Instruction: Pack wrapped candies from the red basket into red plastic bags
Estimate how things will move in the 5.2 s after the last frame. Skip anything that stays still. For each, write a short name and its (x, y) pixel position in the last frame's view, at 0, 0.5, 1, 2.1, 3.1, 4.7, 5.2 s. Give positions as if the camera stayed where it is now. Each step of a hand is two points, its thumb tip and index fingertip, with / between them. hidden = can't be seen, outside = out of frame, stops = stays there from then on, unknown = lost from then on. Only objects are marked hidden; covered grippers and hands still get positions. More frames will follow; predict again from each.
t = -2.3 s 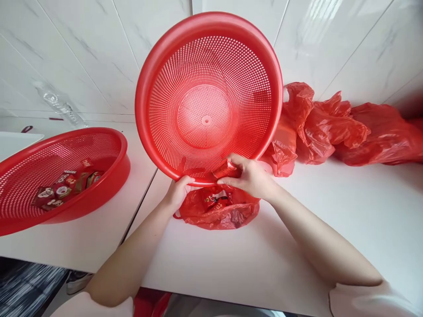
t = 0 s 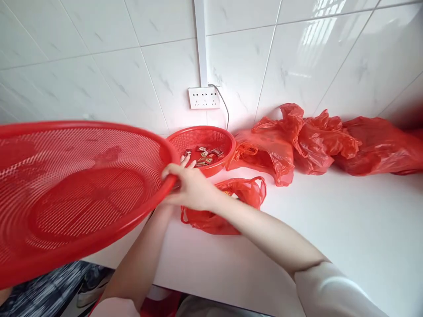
red perforated plastic basket: (83, 195) (88, 190) (126, 169) stops
red plastic bag: (223, 210) (223, 210) (223, 210) (218, 178) (220, 181) (241, 183) (268, 196)
right hand: (157, 201)/(164, 185) (120, 206)/(131, 181) (229, 174)/(222, 165) (246, 146)/(241, 144) (237, 176)/(226, 172) (266, 147)/(271, 147) (280, 191)/(268, 196)

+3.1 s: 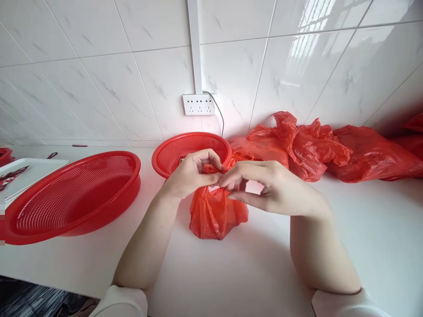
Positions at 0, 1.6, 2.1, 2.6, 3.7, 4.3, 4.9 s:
red plastic bag: (217, 209) (238, 200) (264, 211) outside stops
red plastic bag: (280, 129) (280, 129) (280, 129) (280, 129) (241, 175) (224, 187) (221, 208)
left hand: (226, 177)/(222, 171) (198, 183)/(193, 181) (199, 175)/(195, 172) (203, 176)/(200, 174) (230, 171)/(230, 175) (225, 166)/(227, 172) (225, 216)/(221, 225)
right hand: (235, 193)/(223, 189) (264, 157)/(268, 156) (278, 203)/(267, 208) (401, 164)/(401, 165) (266, 150)/(260, 146) (244, 187)/(232, 193) (237, 210)/(243, 212)

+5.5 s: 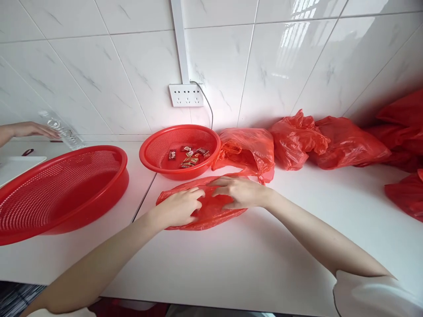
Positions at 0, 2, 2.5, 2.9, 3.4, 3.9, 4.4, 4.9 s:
red perforated plastic basket: (180, 151) (191, 135) (189, 136) (185, 135) (191, 145) (189, 146) (193, 146) (194, 146)
maroon candy with white dotted ends: hidden (216, 158) (216, 158) (216, 158) (214, 164) (206, 160) (204, 162) (206, 159)
left hand: (196, 214)/(194, 220) (188, 191)/(196, 183) (187, 191)/(194, 182) (188, 190)/(196, 182) (192, 193)/(199, 186) (190, 192)/(200, 183) stops

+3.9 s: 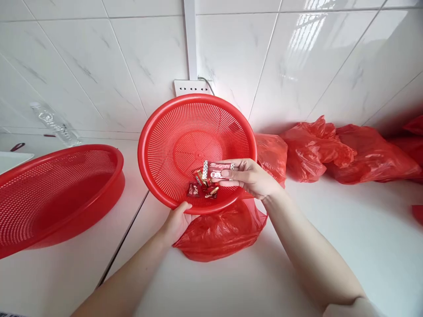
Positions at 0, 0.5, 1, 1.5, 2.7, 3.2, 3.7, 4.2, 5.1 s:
red perforated plastic basket: (198, 154) (203, 153) (204, 154) (206, 152) (196, 157) (199, 155) (199, 155) (195, 153) (173, 129)
maroon candy with white dotted ends: (218, 173) (217, 177) (222, 174) (239, 186) (200, 182) (209, 175) (207, 177) (211, 175) (207, 182)
left hand: (194, 204)/(205, 195) (196, 206)/(206, 194) (196, 206)/(205, 193) (198, 204)/(206, 197) (191, 201)/(200, 190) (192, 203)/(202, 194) (192, 202)/(203, 194) (193, 203)/(205, 195) (186, 199)/(195, 186)
right hand: (223, 174)/(212, 164) (217, 187)/(213, 175) (219, 184)/(214, 184) (229, 203)/(220, 178) (215, 188)/(208, 190) (225, 176)/(219, 179) (225, 178)/(218, 182) (232, 171)/(224, 175) (222, 185)/(226, 185)

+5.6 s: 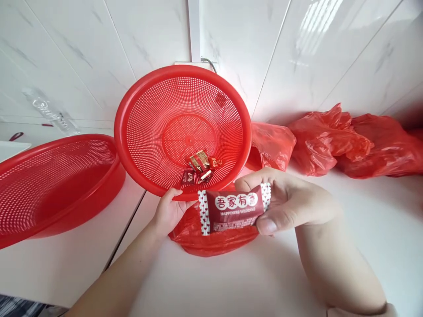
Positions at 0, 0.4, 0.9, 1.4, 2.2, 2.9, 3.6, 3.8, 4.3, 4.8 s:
red perforated plastic basket: (184, 133) (184, 136) (183, 140) (200, 132) (191, 134) (193, 136) (193, 134) (192, 131) (187, 131) (194, 118)
maroon candy with white dotted ends: (235, 209) (238, 220) (206, 217) stops
red, white and gold candy: hidden hidden hidden (218, 170) (223, 166) (221, 175) (221, 210) stops
dark red wrapped candy: (204, 176) (204, 176) (204, 176) (204, 176) (204, 176) (204, 176) (204, 176) (210, 181) (213, 195) (219, 221)
small red candy with gold lettering: (215, 163) (215, 163) (215, 163) (215, 163) (215, 163) (215, 163) (215, 163) (215, 163) (215, 163) (210, 177)
right hand: (266, 238)/(256, 221) (272, 251)/(267, 234) (241, 187)/(236, 187) (218, 174)/(209, 167) (222, 166)/(214, 156) (216, 185)/(209, 181) (211, 187)/(207, 179) (209, 200)/(204, 180) (215, 191)/(213, 195) (217, 180)/(211, 173)

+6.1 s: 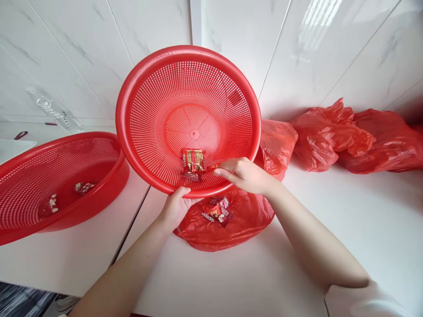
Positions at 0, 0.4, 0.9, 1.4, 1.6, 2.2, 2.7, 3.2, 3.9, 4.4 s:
red perforated plastic basket: (189, 123) (199, 115) (190, 119) (188, 121) (188, 121) (190, 120) (202, 114) (198, 114) (210, 121) (197, 125)
small red candy with gold lettering: (211, 169) (211, 169) (212, 171) (218, 172) (212, 181) (201, 216) stops
dark maroon wrapped candy: (191, 176) (191, 176) (191, 176) (191, 176) (191, 176) (191, 176) (205, 179) (214, 182) (217, 231) (217, 231)
red and gold snack packet: (193, 160) (193, 160) (193, 160) (193, 160) (193, 160) (193, 160) (193, 160) (193, 160) (201, 184) (212, 165)
left hand: (193, 187)/(203, 177) (196, 191)/(204, 177) (192, 188)/(202, 175) (190, 187)/(201, 177) (190, 187)/(201, 177) (193, 187)/(202, 174) (197, 192)/(203, 174) (195, 190)/(203, 176) (199, 194)/(205, 178) (194, 189)/(205, 179)
right hand: (217, 174)/(220, 180) (215, 176)/(212, 167) (219, 175)/(207, 162) (224, 180)/(211, 161) (222, 187)/(208, 175) (214, 183)/(209, 182) (210, 183)/(203, 178) (214, 177)/(207, 166) (206, 202)/(197, 177) (221, 153)/(215, 157)

